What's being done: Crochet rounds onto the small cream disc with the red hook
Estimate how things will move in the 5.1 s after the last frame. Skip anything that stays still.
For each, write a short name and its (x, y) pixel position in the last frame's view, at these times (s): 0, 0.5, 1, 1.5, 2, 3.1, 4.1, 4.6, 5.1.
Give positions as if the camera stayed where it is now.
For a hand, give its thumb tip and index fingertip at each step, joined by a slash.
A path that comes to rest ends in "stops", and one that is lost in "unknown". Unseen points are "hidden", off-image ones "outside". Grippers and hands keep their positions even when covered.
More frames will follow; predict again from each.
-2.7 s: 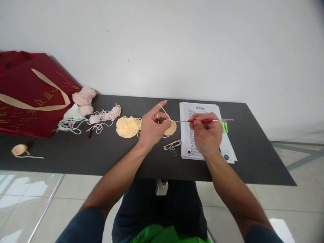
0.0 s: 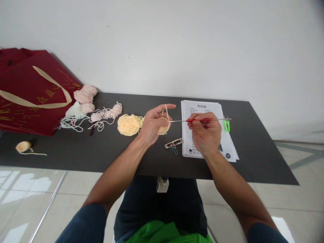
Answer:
red crochet hook: (199, 120) (197, 122) (198, 120) (199, 119) (198, 122) (189, 118) (201, 120) (197, 125) (189, 130)
small cream crocheted disc: (164, 126) (162, 128) (167, 124) (167, 124) (162, 127) (173, 124) (173, 124) (172, 123) (173, 118)
left hand: (170, 124)/(174, 107) (167, 126)/(174, 115) (174, 121)/(173, 106) (175, 119)/(172, 104) (167, 123)/(171, 112) (175, 118)/(166, 98) (174, 118)/(165, 99) (170, 117)/(164, 101) (172, 112)/(161, 101)
right hand: (193, 120)/(198, 119) (191, 122)/(196, 121) (191, 120)/(196, 119) (192, 119)/(198, 117) (191, 122)/(197, 120) (187, 115)/(187, 116) (194, 118)/(199, 119) (188, 123)/(192, 122) (179, 129)/(180, 124)

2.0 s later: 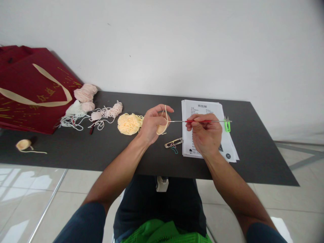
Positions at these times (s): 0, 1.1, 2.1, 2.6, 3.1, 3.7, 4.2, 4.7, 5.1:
red crochet hook: (199, 122) (190, 117) (201, 120) (197, 125) (189, 130) (199, 118) (204, 121) (194, 116) (193, 120)
small cream crocheted disc: (163, 126) (173, 124) (173, 123) (172, 122) (173, 118) (176, 124) (171, 124) (174, 123) (174, 124)
left hand: (167, 123)/(172, 112) (176, 118)/(166, 97) (174, 117)/(165, 98) (171, 117)/(164, 100) (172, 111)/(162, 100) (176, 119)/(166, 100) (173, 119)/(167, 98) (176, 117)/(171, 100) (179, 116)/(166, 95)
right hand: (191, 121)/(197, 120) (187, 114)/(188, 116) (194, 118)/(199, 119) (188, 123)/(193, 122) (179, 129)/(181, 124) (192, 118)/(195, 117) (194, 120)/(200, 120) (191, 114)/(192, 115) (186, 119)/(188, 117)

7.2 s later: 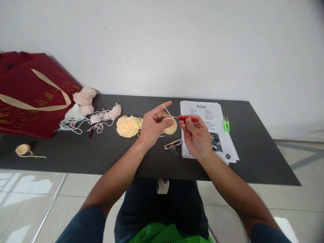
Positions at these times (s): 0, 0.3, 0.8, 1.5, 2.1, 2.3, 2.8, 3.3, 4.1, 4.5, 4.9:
red crochet hook: (189, 119) (188, 119) (196, 120) (195, 126) (186, 129) (184, 127) (187, 106) (188, 117) (187, 112) (186, 114) (185, 122)
small cream crocheted disc: (171, 126) (172, 126) (171, 126) (170, 124) (169, 118) (171, 115) (169, 113) (166, 121) (170, 119) (168, 122) (167, 120)
left hand: (176, 121)/(172, 103) (175, 120)/(169, 102) (172, 121)/(169, 103) (169, 118)/(165, 104) (167, 111)/(159, 102) (170, 108)/(161, 99) (168, 108)/(163, 96) (166, 114)/(161, 99) (170, 113)/(167, 104) (170, 115)/(167, 98) (169, 112)/(164, 97)
right hand: (187, 118)/(187, 117) (186, 118)/(187, 117) (190, 119)/(194, 119) (186, 124)/(190, 123) (176, 128)/(178, 123) (176, 125)/(176, 119) (181, 106)/(182, 105) (181, 117)/(182, 117) (185, 110)/(185, 111) (183, 112)/(184, 111) (177, 121)/(178, 115)

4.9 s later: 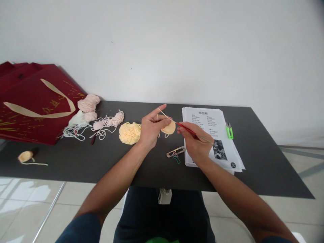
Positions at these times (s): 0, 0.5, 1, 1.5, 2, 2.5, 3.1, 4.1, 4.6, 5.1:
red crochet hook: (188, 130) (188, 126) (190, 126) (187, 132) (187, 123) (196, 121) (196, 124) (187, 122) (189, 122) (197, 124)
small cream crocheted disc: (170, 128) (169, 128) (170, 126) (171, 127) (169, 127) (167, 128) (162, 131) (171, 129) stops
left hand: (172, 120)/(166, 105) (173, 120)/(168, 107) (172, 120)/(163, 104) (172, 118)/(163, 105) (171, 120)/(166, 105) (171, 122)/(167, 106) (167, 128)/(172, 113) (175, 124)/(171, 110) (174, 124)/(171, 110) (171, 124)/(170, 111)
right hand: (181, 129)/(181, 124) (183, 126)/(184, 121) (184, 125)/(185, 121) (179, 130)/(180, 124) (185, 123)/(184, 121) (194, 119)/(195, 120) (193, 124)/(195, 123) (188, 119)/(186, 120) (189, 120)/(188, 121) (195, 121)/(195, 122)

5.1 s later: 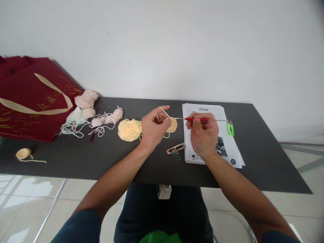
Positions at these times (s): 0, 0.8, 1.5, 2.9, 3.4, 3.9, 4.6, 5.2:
red crochet hook: (198, 119) (194, 125) (184, 130) (196, 122) (198, 117) (191, 117) (187, 127) (195, 116)
small cream crocheted disc: (172, 126) (170, 123) (171, 118) (168, 125) (169, 125) (170, 124) (167, 123) (167, 123)
left hand: (171, 120)/(170, 107) (168, 117)/(164, 107) (170, 113)/(163, 103) (169, 120)/(168, 105) (172, 120)/(170, 108) (172, 117)/(167, 103) (172, 114)/(166, 103) (172, 118)/(168, 104)
right hand: (195, 116)/(196, 118) (188, 123)/(189, 122) (179, 131)/(180, 125) (189, 120)/(193, 120) (196, 115)/(198, 117) (190, 114)/(190, 114) (180, 127)/(182, 122) (193, 116)/(196, 114)

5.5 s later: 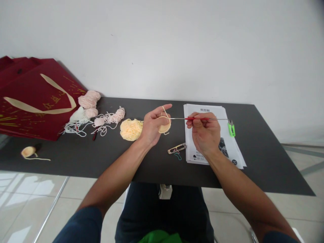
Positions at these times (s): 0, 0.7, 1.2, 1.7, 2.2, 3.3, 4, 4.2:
red crochet hook: (198, 119) (197, 120) (198, 122) (193, 117) (189, 119) (200, 120) (190, 129) (186, 132)
small cream crocheted disc: (165, 125) (167, 125) (163, 128) (169, 126) (173, 126) (173, 126) (171, 122) (170, 120)
left hand: (171, 121)/(172, 106) (173, 121)/(172, 104) (168, 124)/(174, 110) (175, 123)/(173, 116) (177, 120)/(174, 109) (174, 120)/(171, 108) (169, 116)/(165, 109) (168, 114)/(162, 107)
right hand: (194, 119)/(197, 118) (191, 121)/(195, 119) (193, 122)/(196, 121) (193, 116)/(193, 117) (189, 117)/(189, 117) (196, 118)/(198, 119) (184, 129)/(185, 127) (179, 132)/(180, 126)

